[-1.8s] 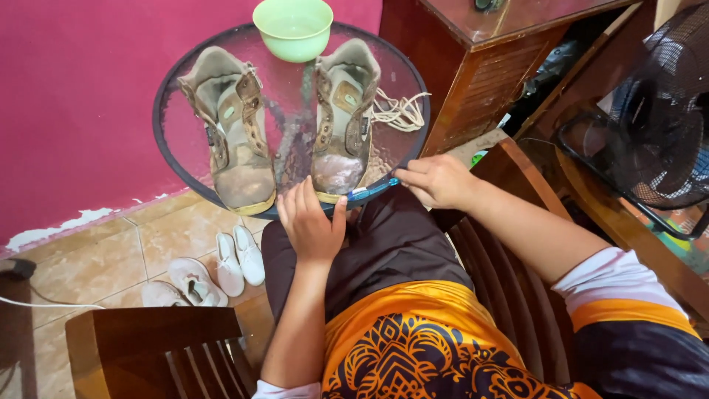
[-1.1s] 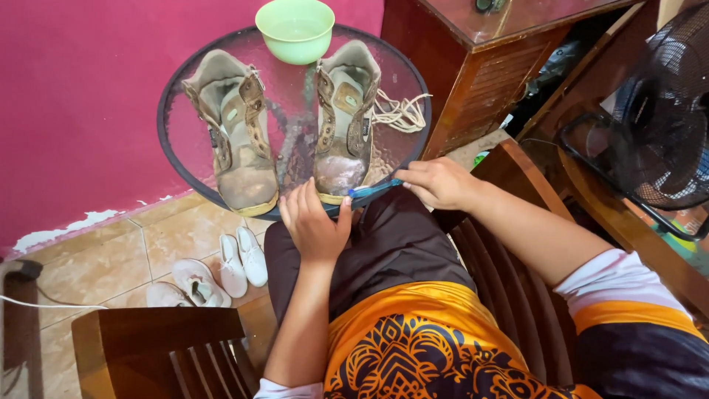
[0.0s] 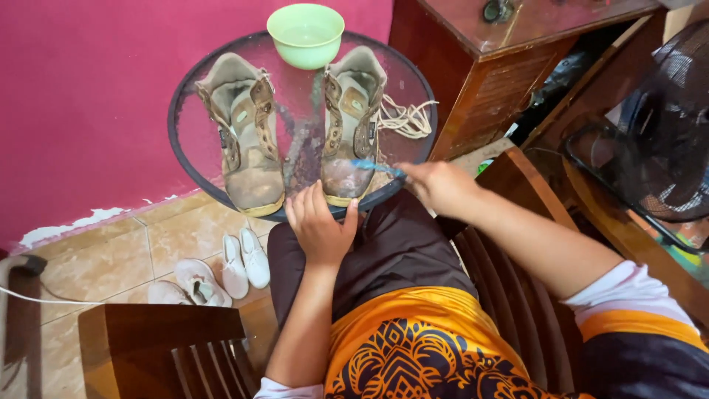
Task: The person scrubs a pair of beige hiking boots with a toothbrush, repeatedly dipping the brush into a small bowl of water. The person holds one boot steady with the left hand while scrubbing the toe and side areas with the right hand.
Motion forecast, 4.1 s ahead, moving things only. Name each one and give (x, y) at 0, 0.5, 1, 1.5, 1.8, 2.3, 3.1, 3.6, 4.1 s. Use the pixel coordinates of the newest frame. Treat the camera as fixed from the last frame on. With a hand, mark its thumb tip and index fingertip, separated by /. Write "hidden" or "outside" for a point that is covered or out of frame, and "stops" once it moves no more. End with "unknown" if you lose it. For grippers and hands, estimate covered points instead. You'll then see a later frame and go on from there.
blue toothbrush: (390, 170) (379, 158) (341, 152) (341, 179) (341, 179) (354, 190) (356, 183) (370, 178) (379, 186)
right hand: (409, 181)/(399, 167) (403, 170)/(385, 153) (355, 151)/(367, 155) (360, 167)/(375, 177) (358, 173)/(367, 183) (371, 184)/(373, 185) (372, 185)/(380, 189) (394, 175)/(403, 180) (413, 190)/(398, 181)

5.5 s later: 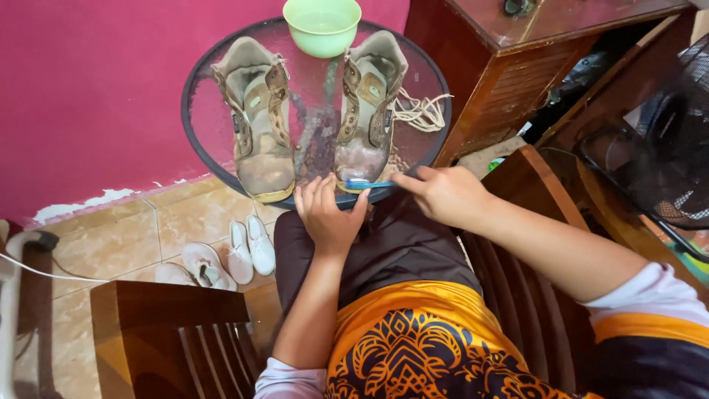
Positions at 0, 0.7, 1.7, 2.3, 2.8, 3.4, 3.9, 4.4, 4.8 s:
blue toothbrush: (385, 184) (396, 182) (406, 163) (402, 174) (416, 153) (412, 154) (398, 176) (415, 149) (408, 157)
beige hiking boot: (368, 113) (368, 113) (367, 112) (367, 111) (365, 114) (356, 134) (351, 139) (354, 137) (360, 135)
left hand: (368, 190)/(335, 180) (364, 192)/(334, 177) (379, 176)/(338, 148) (377, 182)/(339, 153) (372, 177)/(338, 155) (356, 193)/(329, 178) (343, 198)/(321, 185) (341, 194)/(322, 183) (350, 195)/(327, 178)
right hand: (416, 193)/(394, 176) (423, 177)/(403, 168) (426, 169)/(406, 157) (423, 181)/(406, 169) (435, 166)/(421, 150) (430, 167)/(417, 150) (415, 185)/(399, 170) (429, 161)/(417, 145) (432, 170)/(413, 154)

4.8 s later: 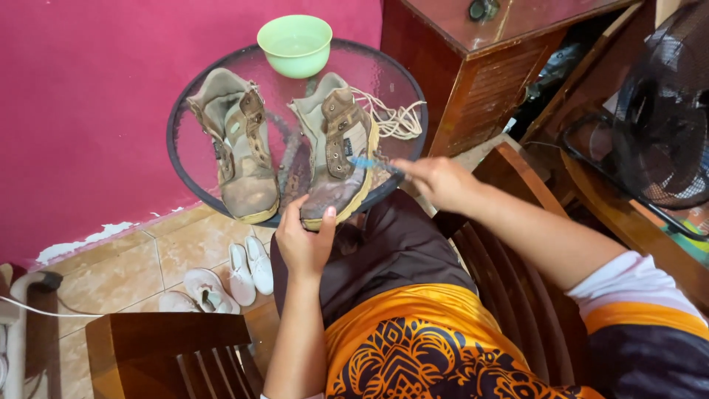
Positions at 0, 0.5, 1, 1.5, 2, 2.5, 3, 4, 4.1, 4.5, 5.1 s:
blue toothbrush: (387, 166) (397, 151) (384, 184) (381, 169) (378, 175) (376, 180) (381, 162) (379, 169) (370, 196) (380, 190) (371, 201)
beige hiking boot: (336, 151) (336, 150) (329, 148) (327, 148) (326, 147) (321, 147) (322, 145) (328, 143) (331, 142) (334, 143) (341, 145)
left hand: (332, 209)/(309, 195) (333, 209)/(309, 193) (318, 204)/(303, 194) (314, 203)/(302, 195) (313, 202)/(302, 196) (309, 199)/(299, 194) (320, 199)/(305, 194) (333, 199)/(312, 193) (337, 201)/(312, 192) (349, 207)/(319, 196) (365, 213)/(313, 191)
right hand: (411, 177)/(391, 163) (414, 164)/(403, 149) (407, 191)/(388, 178) (405, 178)/(385, 165) (398, 184)/(382, 173) (394, 192)/(382, 178) (401, 175)/(387, 160) (404, 185)/(384, 169) (395, 202)/(373, 189) (403, 192)/(381, 182) (393, 207)/(375, 194)

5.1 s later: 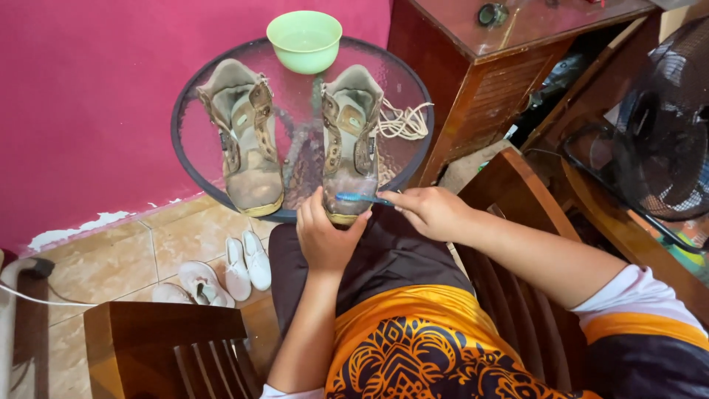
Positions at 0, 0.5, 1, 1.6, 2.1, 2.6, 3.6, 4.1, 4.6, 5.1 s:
blue toothbrush: (378, 201) (390, 187) (390, 191) (392, 182) (358, 199) (353, 165) (392, 199) (394, 198) (386, 203) (385, 204)
right hand: (400, 208)/(382, 194) (410, 193)/(394, 182) (411, 197)/(393, 186) (412, 187)/(395, 177) (383, 196)/(362, 191) (380, 165)/(375, 164) (417, 200)/(400, 193) (409, 200)/(390, 190) (402, 209)/(386, 196) (404, 207)/(388, 196)

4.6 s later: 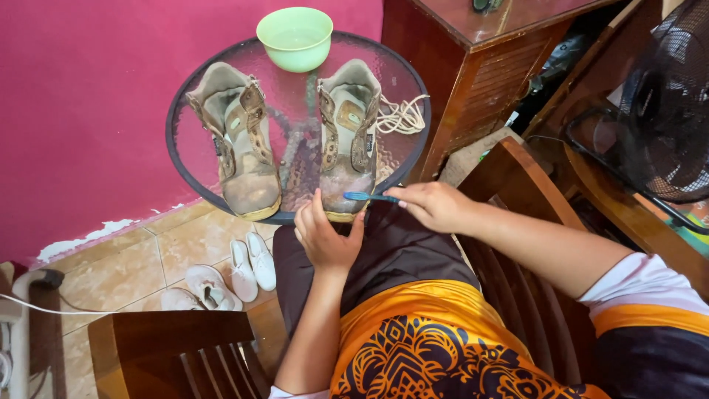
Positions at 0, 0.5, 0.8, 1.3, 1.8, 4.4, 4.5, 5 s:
blue toothbrush: (384, 198) (384, 199) (391, 193) (390, 196) (392, 195) (345, 217) (345, 218) (359, 216)
left hand: (362, 211)/(316, 190) (362, 214)/(316, 191) (361, 213)/(316, 191) (362, 213)/(315, 191) (362, 214)/(316, 190) (351, 202)/(343, 201) (351, 202)/(343, 201) (361, 200)/(354, 199)
right hand: (401, 203)/(385, 191) (403, 202)/(386, 191) (408, 195)/(388, 185) (410, 196)/(392, 186) (413, 192)/(397, 186) unknown

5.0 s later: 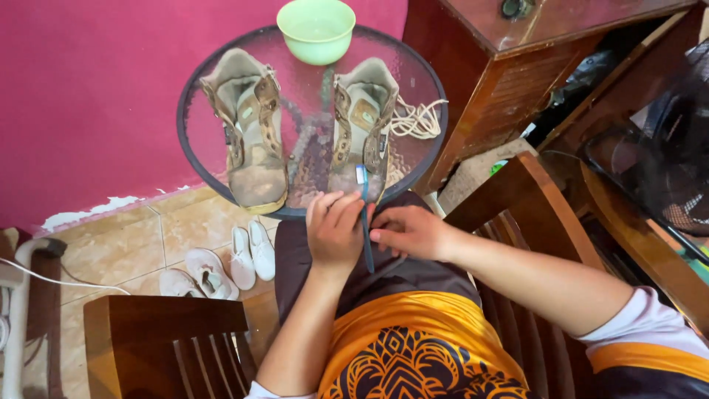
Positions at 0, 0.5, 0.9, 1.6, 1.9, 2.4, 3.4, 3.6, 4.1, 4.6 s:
blue toothbrush: (367, 219) (395, 209) (403, 147) (382, 163) (375, 174) (391, 145) (391, 148) (379, 181) (391, 171) (378, 194)
beige hiking boot: (361, 135) (361, 135) (353, 128) (335, 128) (331, 137) (331, 137) (343, 136) (336, 137) (322, 150) (322, 152)
left hand: (370, 204)/(363, 202) (378, 209)/(365, 190) (369, 194)/(332, 162) (347, 192)/(314, 177) (342, 196)/(310, 187) (341, 196)/(310, 187) (349, 216)/(313, 188) (339, 218)/(304, 190) (330, 230)/(304, 190) (328, 225)/(304, 190)
right hand: (373, 237)/(375, 236) (395, 226)/(392, 232) (418, 157)/(404, 152) (399, 165)/(395, 161) (392, 174)/(384, 169) (401, 157)/(392, 150) (402, 157)/(394, 150) (394, 181)/(385, 175) (403, 187)/(396, 179) (395, 197)/(388, 192)

